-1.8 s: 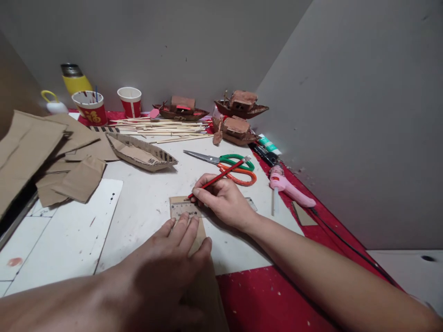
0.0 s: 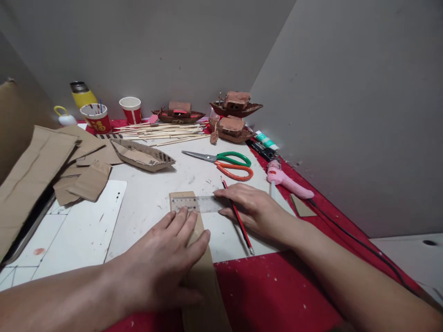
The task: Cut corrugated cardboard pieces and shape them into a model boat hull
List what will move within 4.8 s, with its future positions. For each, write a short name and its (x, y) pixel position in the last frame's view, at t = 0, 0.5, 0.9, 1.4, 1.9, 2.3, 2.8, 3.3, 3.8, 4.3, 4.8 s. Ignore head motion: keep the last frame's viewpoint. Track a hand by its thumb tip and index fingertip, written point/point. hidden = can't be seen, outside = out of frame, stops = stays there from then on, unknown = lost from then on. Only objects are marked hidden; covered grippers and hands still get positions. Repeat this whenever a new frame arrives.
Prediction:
red pencil: (237, 217) (248, 229) (246, 230) (247, 233) (245, 232) (246, 232) (246, 233) (246, 232) (271, 196) (218, 181) (213, 183)
clear plastic ruler: (209, 204) (213, 211) (214, 216) (214, 218) (213, 218) (213, 216) (212, 214) (213, 214) (209, 217) (200, 220) (200, 220)
left hand: (199, 299)/(209, 236) (199, 302)/(214, 237) (210, 296)/(210, 244) (212, 291)/(209, 245) (207, 298)/(208, 243) (210, 296)/(208, 243) (208, 296)/(210, 240) (208, 295)/(206, 237) stops
right hand: (222, 209)/(212, 197) (228, 221)/(216, 206) (227, 224)/(215, 209) (229, 226)/(216, 213) (228, 225)/(216, 213) (228, 224)/(215, 213) (228, 224)/(215, 213) (228, 222)/(215, 213) (223, 200)/(206, 203) (189, 194)/(196, 204) (187, 199)/(195, 208)

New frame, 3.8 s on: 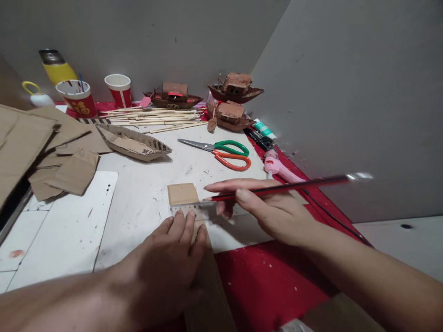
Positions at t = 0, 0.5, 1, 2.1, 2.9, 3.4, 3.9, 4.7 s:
red pencil: (280, 188) (218, 171) (212, 173) (236, 185) (256, 238) (227, 243) (224, 234) (227, 242)
clear plastic ruler: (209, 211) (200, 214) (200, 214) (200, 214) (229, 217) (206, 221) (200, 209) (198, 216)
left hand: (204, 286)/(204, 228) (205, 285)/(204, 227) (206, 284)/(204, 228) (205, 284)/(205, 228) (209, 290)/(202, 229) (196, 260)/(192, 245) (188, 240)/(189, 206) (181, 242)/(190, 204)
right hand: (227, 193)/(205, 196) (186, 186)/(194, 196) (184, 191)/(192, 200) (195, 181)/(191, 189) (236, 224)/(225, 202) (210, 230)/(201, 210) (210, 236)/(199, 217) (212, 249)/(200, 216)

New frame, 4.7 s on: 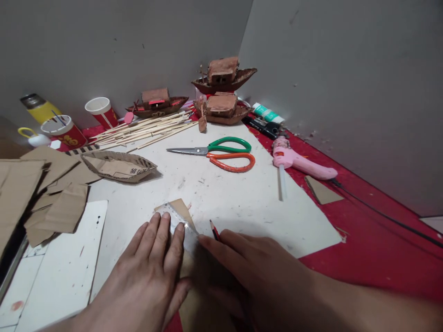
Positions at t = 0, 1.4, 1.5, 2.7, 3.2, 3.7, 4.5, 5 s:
red pencil: (232, 272) (275, 250) (274, 254) (218, 240) (219, 243) (233, 286) (233, 291) (234, 283)
clear plastic ruler: (192, 243) (214, 221) (213, 224) (193, 248) stops
left hand: (179, 274)/(182, 229) (178, 290)/(185, 277) (176, 289)/(185, 280) (180, 266)/(178, 227) (178, 267)/(182, 227) (176, 269)/(186, 232) (171, 268)/(184, 233) (175, 271)/(185, 235)
right hand: (216, 280)/(197, 241) (225, 219)/(208, 213) (224, 222)/(206, 215) (215, 283)/(197, 243) (219, 284)/(197, 246) (223, 287)/(194, 247) (217, 284)/(197, 245) (217, 282)/(195, 257)

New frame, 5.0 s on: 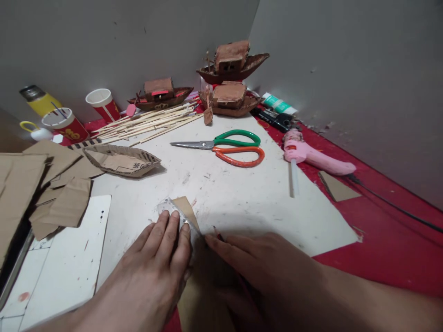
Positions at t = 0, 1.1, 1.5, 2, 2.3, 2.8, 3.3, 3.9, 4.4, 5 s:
red pencil: (242, 281) (223, 198) (220, 199) (219, 198) (224, 198) (236, 218) (244, 221) (264, 287) (301, 318) (322, 320)
clear plastic ruler: (198, 243) (199, 241) (199, 241) (199, 241) (199, 241) (199, 241) (199, 241) (202, 248) (205, 246) (145, 274)
left hand: (180, 266)/(190, 231) (177, 255)/(187, 226) (181, 257)/(189, 227) (179, 256)/(187, 225) (176, 257)/(188, 226) (177, 260)/(188, 227) (177, 259)/(188, 227) (172, 264)/(182, 233) (153, 231)/(138, 256) (151, 220)/(143, 224)
right hand: (224, 279)/(201, 253) (179, 201)/(181, 205) (178, 203)/(178, 207) (178, 202)/(179, 208) (185, 205)/(185, 214) (194, 220)/(200, 233) (200, 224)/(209, 240) (234, 289)/(211, 251) (253, 281)/(228, 242) (223, 258)/(205, 229)

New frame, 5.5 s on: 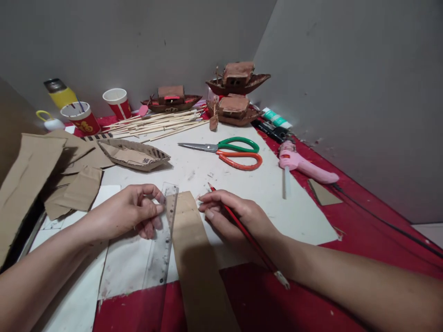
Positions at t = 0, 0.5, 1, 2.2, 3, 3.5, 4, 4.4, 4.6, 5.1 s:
red pencil: (244, 231) (243, 233) (242, 233) (252, 239) hidden hidden (283, 230) (268, 217) (279, 218) (244, 199)
clear plastic ruler: (159, 251) (161, 252) (161, 252) (159, 254) (161, 254) (161, 253) (157, 254) (157, 252) (157, 251) (153, 259)
left hand: (172, 207)/(163, 207) (174, 208)/(163, 201) (168, 207)/(165, 193) (171, 214)/(177, 191) (170, 219)/(177, 195) (170, 219)/(178, 196) (170, 217)/(178, 193) (170, 216)/(179, 192) (170, 216)/(180, 192) (169, 225)/(181, 193)

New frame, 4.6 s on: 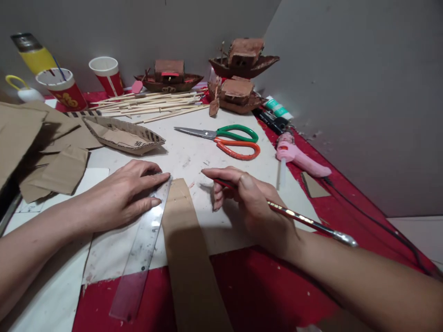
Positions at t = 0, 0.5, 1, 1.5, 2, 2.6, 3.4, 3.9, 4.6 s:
red pencil: (276, 207) (241, 186) (221, 181) (222, 182) (220, 182) (218, 182) (215, 193) (213, 201) (211, 196)
clear plastic ruler: (146, 237) (141, 245) (141, 241) (141, 242) (141, 242) (140, 241) (140, 241) (140, 241) (181, 234)
left hand: (161, 202)/(173, 178) (160, 211)/(174, 179) (159, 209)/(172, 180) (158, 209)/(172, 179) (157, 208)/(172, 179) (158, 208)/(172, 181) (157, 208)/(171, 182) (158, 207)/(172, 182) (144, 195)/(152, 181)
right hand: (234, 169)/(202, 172) (187, 183)/(183, 181) (179, 179)/(186, 185) (180, 179)/(185, 186) (180, 181)/(183, 186) (178, 184)/(181, 191) (176, 199)/(177, 209) (173, 209)/(175, 219) (184, 186)/(177, 168)

